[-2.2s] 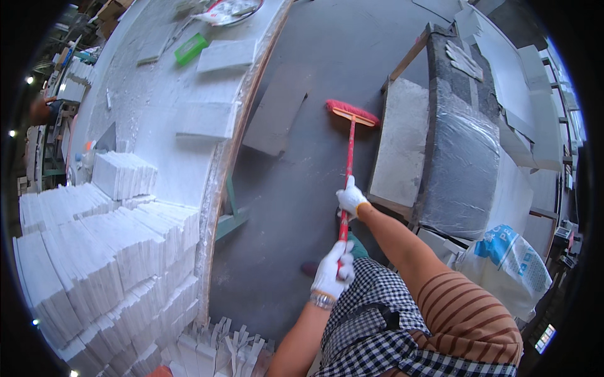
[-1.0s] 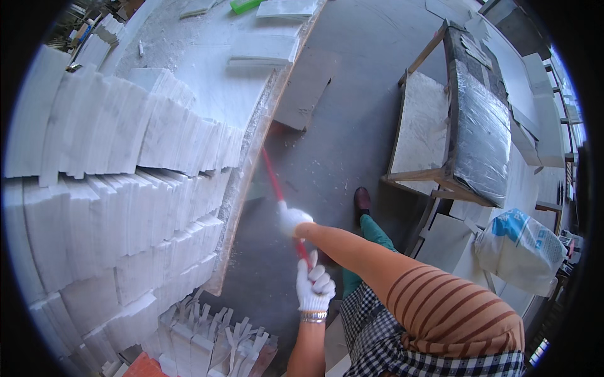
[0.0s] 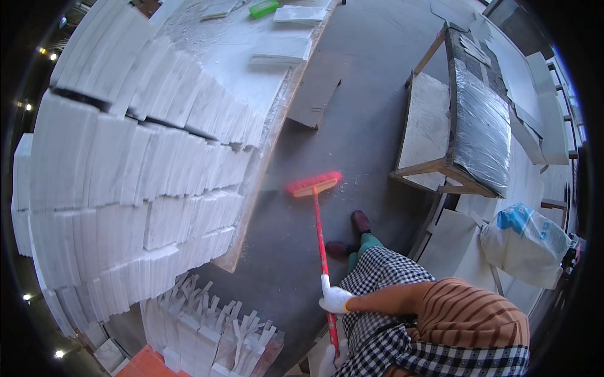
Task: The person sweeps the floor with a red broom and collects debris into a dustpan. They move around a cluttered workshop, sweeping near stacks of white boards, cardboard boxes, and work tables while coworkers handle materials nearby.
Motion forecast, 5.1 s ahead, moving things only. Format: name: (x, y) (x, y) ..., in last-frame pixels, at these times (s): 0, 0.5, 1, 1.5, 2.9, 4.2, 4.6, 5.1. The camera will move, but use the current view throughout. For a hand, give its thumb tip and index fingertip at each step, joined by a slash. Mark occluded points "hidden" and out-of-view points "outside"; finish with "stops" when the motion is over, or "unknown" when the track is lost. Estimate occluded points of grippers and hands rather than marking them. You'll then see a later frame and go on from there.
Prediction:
red broom: (314, 187) (322, 141) (384, 108) (334, 202) (354, 230) (203, 237) (200, 202) (224, 248)
left hand: (329, 344)/(344, 341) (341, 286)/(360, 284) (368, 226)/(377, 229) (288, 343)/(294, 348) (280, 306)/(276, 314) (198, 354)/(198, 363) (201, 300)/(199, 312) (192, 364)/(190, 374)
right hand: (322, 300)/(329, 275) (330, 246)/(334, 224) (360, 191)/(370, 179) (294, 312)/(293, 305) (313, 283)/(316, 274) (214, 314)/(221, 313) (223, 276)/(228, 270) (212, 330)/(220, 324)

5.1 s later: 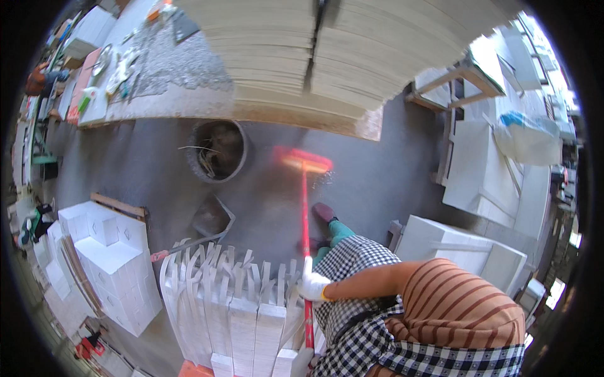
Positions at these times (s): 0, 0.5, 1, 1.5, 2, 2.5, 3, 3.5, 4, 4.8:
red broom: (304, 163) (348, 176) (395, 212) (344, 218) (447, 193) (370, 181) (288, 169) (256, 235) (243, 217) (237, 216)
left hand: (308, 341)/(311, 357) (281, 318)/(285, 318) (296, 317)/(299, 309) (240, 343)/(244, 341) (392, 255)/(392, 253) (300, 318)/(292, 309) (341, 315)/(343, 309) (347, 336)/(352, 328) (233, 297)/(229, 294) (215, 267)/(214, 271)
right hand: (301, 287)/(306, 276) (290, 262)/(301, 252) (317, 260)/(323, 257) (257, 277)/(279, 269) (395, 218)/(402, 217) (298, 276)/(297, 261) (312, 259)/(317, 242) (315, 278)/(315, 258) (347, 233)/(333, 212) (353, 201)/(335, 187)

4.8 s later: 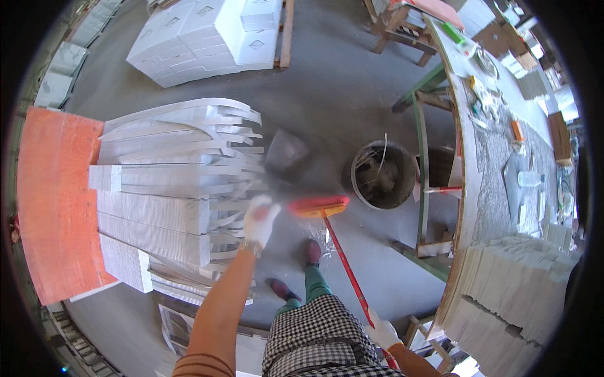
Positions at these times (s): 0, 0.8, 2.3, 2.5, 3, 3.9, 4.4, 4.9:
red broom: (321, 208) (307, 251) (275, 328) (301, 311) (300, 266) (321, 291) (357, 268) (336, 313)
grey long-handled dustpan: (286, 156) (282, 295) (312, 337) (314, 339) (314, 320) (307, 282) (311, 286) (311, 287)
left hand: (277, 206)/(268, 201) outside outside outside outside (308, 325)/(302, 324) (307, 343)/(300, 341) (307, 346)/(300, 343)
right hand: (368, 328)/(373, 308) (376, 319)/(372, 303) (365, 308)/(354, 305) (396, 297)/(385, 292) (371, 304)/(368, 290) (374, 358)/(370, 343) (385, 348)/(388, 330) outside/(387, 362)

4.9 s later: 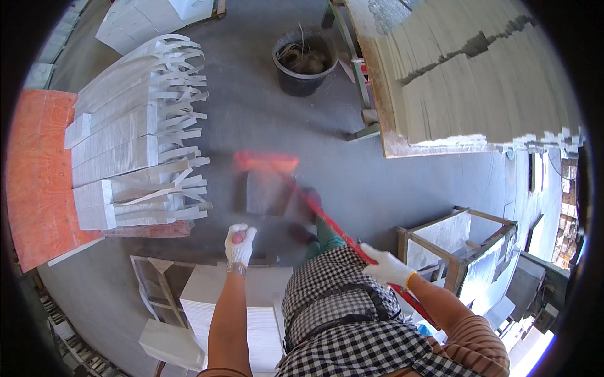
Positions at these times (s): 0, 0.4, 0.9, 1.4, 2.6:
red broom: (269, 164) (283, 189) (250, 145) (246, 179) (357, 186)
grey long-handled dustpan: (268, 193) (273, 212) (263, 224) (257, 234) (267, 12)
left hand: (253, 231)/(245, 229) (263, 242)/(255, 241) (241, 264)/(235, 263) (240, 270)/(234, 264) (243, 193)/(244, 186)
right hand: (368, 269)/(364, 246) (353, 277)/(349, 257) (316, 239)/(311, 224) (344, 268)/(336, 248) (391, 254)/(391, 248)

